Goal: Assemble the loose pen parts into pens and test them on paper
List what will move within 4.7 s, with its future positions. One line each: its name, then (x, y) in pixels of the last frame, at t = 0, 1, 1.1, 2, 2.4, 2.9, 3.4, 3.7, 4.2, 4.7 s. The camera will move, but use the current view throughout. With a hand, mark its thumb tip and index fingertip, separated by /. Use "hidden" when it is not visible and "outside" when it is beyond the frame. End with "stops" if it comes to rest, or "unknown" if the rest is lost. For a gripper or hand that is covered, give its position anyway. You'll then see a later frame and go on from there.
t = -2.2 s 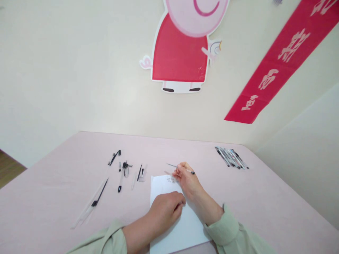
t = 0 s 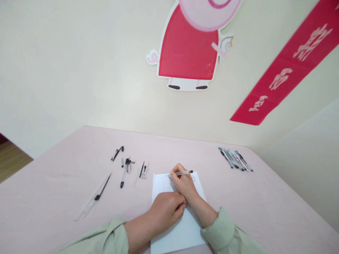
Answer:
clear pen with black end: (181, 173) (180, 173) (181, 173) (181, 174) (180, 173) (180, 174) (181, 174) (184, 172) (191, 166) (189, 165)
left hand: (182, 206)/(185, 210) (182, 206)/(185, 211) (182, 206)/(184, 211) (182, 206)/(185, 211) (182, 206)/(185, 211) (182, 207)/(184, 212) (182, 207)/(184, 212) (182, 205)/(186, 209) (170, 171)/(168, 169) (171, 172)/(172, 173)
right hand: (173, 173)/(173, 176) (173, 174)/(174, 176) (173, 174)/(174, 177) (173, 175)/(173, 176) (173, 175)/(173, 176) (172, 175)/(172, 177) (173, 175)/(173, 176) (175, 171)/(175, 172) (185, 162)/(184, 164) (184, 162)/(182, 163)

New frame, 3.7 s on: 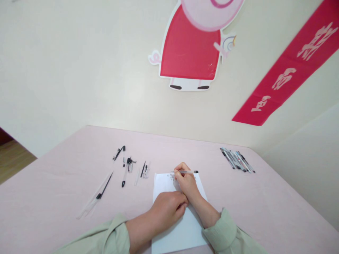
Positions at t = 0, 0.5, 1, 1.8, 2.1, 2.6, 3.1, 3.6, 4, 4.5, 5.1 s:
clear pen with black end: (186, 171) (192, 166) (191, 165) (192, 165) (191, 166) (187, 168) (186, 167) (186, 168) (181, 168) (180, 169) (175, 166)
clear pen cap: hidden (170, 171) (170, 172) (165, 170) (168, 170) (171, 172) (173, 176) (173, 176) (168, 174) (167, 174) (162, 168)
left hand: (183, 205)/(187, 209) (171, 171)/(169, 169) (172, 172)/(173, 173) (167, 168)/(167, 168) (169, 169)/(168, 168) (173, 173)/(173, 172) (177, 175)/(177, 182) (176, 174)/(178, 180) (175, 174)/(176, 179) (175, 173)/(174, 178) (169, 165)/(169, 174)
right hand: (176, 170)/(177, 172) (187, 162)/(185, 164) (186, 162)/(184, 162) (190, 159)/(188, 165) (189, 159)/(187, 166) (185, 161)/(183, 168) (186, 159)/(181, 168) (185, 160)/(180, 168) (180, 163)/(174, 170) (183, 162)/(177, 167) (185, 162)/(183, 165)

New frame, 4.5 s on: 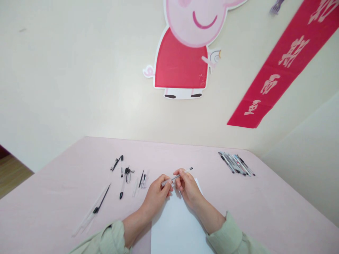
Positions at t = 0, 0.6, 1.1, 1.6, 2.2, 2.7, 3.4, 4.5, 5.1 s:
clear pen with black end: (178, 176) (173, 174) (179, 189) (246, 163) hidden hidden hidden hidden hidden
clear pen cap: (166, 183) (160, 177) hidden hidden hidden hidden hidden hidden hidden
left hand: (173, 181)/(173, 186) (167, 173)/(167, 182) (170, 178)/(170, 183) (175, 184)/(176, 191) (175, 185)/(176, 193) (173, 190)/(174, 196) (126, 162)/(125, 163) (106, 173)/(107, 173) (118, 169)/(118, 169)
right hand: (180, 169)/(175, 175) (183, 169)/(181, 172) (185, 193)/(181, 191) (249, 168)/(246, 166) (238, 164)/(236, 164) (172, 176)/(170, 178) (170, 178)/(168, 181) stops

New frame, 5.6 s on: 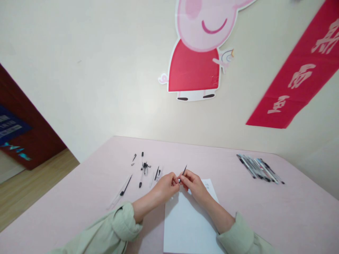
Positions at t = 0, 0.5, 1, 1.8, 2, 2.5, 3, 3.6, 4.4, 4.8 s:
black ink refill: (182, 176) (185, 177) (185, 178) (185, 171) (182, 173) (184, 172) (184, 172) (185, 171) (191, 165) (197, 168)
small pen tip cone: (132, 164) hidden hidden (175, 157) (177, 160) (180, 163) (181, 165) (182, 165) (188, 157) (198, 154)
pen barrel with black grip: (142, 161) (142, 161) (142, 161) (142, 161) (142, 161) (142, 161) (142, 161) (142, 161) (143, 154) (182, 185)
left hand: (178, 185)/(178, 186) (134, 161)/(135, 162) (130, 166)/(131, 168) (176, 159)/(174, 159) (177, 161)/(175, 161) (182, 163)/(180, 164) (182, 165)/(181, 166) (184, 164)/(183, 168) (144, 155)/(142, 156) (188, 179)/(183, 181)
right hand: (180, 176)/(180, 180) (185, 170)/(183, 176) (184, 171)/(182, 176) (183, 172)/(182, 177) (181, 174)/(180, 179) (183, 172)/(183, 179) (183, 174)/(184, 179) (185, 172)/(184, 179) (191, 167)/(187, 168) (197, 163)/(193, 165)

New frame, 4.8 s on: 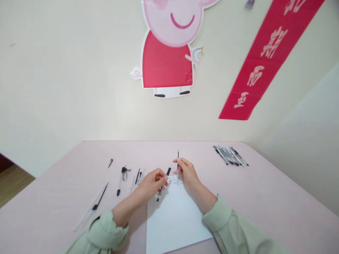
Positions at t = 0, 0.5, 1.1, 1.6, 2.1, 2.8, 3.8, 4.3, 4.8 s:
black ink refill: (178, 165) (183, 157) (182, 158) (172, 163) (159, 168) (164, 167) (164, 164) stops
small pen tip cone: (179, 151) (187, 147) (187, 147) (175, 155) (155, 156) (152, 163) stops
pen barrel with black grip: (164, 184) (167, 188) (167, 188) (166, 182) (160, 171) (165, 168) (166, 164) stops
left hand: (169, 177)/(165, 180) (174, 182)/(170, 186) (174, 183)/(169, 186) (170, 177)/(167, 181) (161, 169)/(160, 172) (153, 163)/(153, 163) stops
right hand: (177, 160)/(174, 162) (184, 153)/(181, 156) (183, 154)/(179, 157) (172, 162)/(167, 166) (158, 182)/(163, 178) (168, 172)/(169, 172) (172, 164)/(174, 165) (173, 163)/(174, 168) (173, 163)/(175, 168)

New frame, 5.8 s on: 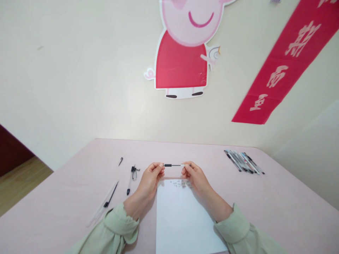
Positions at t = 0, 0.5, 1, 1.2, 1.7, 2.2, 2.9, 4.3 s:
black ink refill: (175, 165) (185, 168) (185, 168) (185, 168) (188, 166) (205, 166) (191, 184) (189, 186)
small pen tip cone: (163, 165) (174, 167) (174, 168) (174, 168) (177, 164) (192, 162) (179, 187) (178, 189)
pen barrel with black grip: (177, 165) (189, 168) (189, 168) (189, 168) (192, 167) (209, 167) (194, 184) (191, 186)
pen cap with black clip: (121, 162) (121, 162) (121, 159) (126, 156) (184, 207) hidden hidden hidden
left hand: (165, 165)/(163, 167) (156, 163)/(156, 161) (121, 160)/(119, 160) (127, 158)/(127, 157) (181, 211)/(191, 207) (178, 214)/(189, 216) (179, 215)/(189, 217) (179, 216)/(188, 219)
right hand: (184, 165)/(182, 166) (186, 165)/(184, 167) (186, 165)/(182, 167) (186, 164)/(182, 166) (189, 162)/(185, 164) (200, 162)/(197, 163) (182, 184)/(184, 186) (181, 187)/(182, 190)

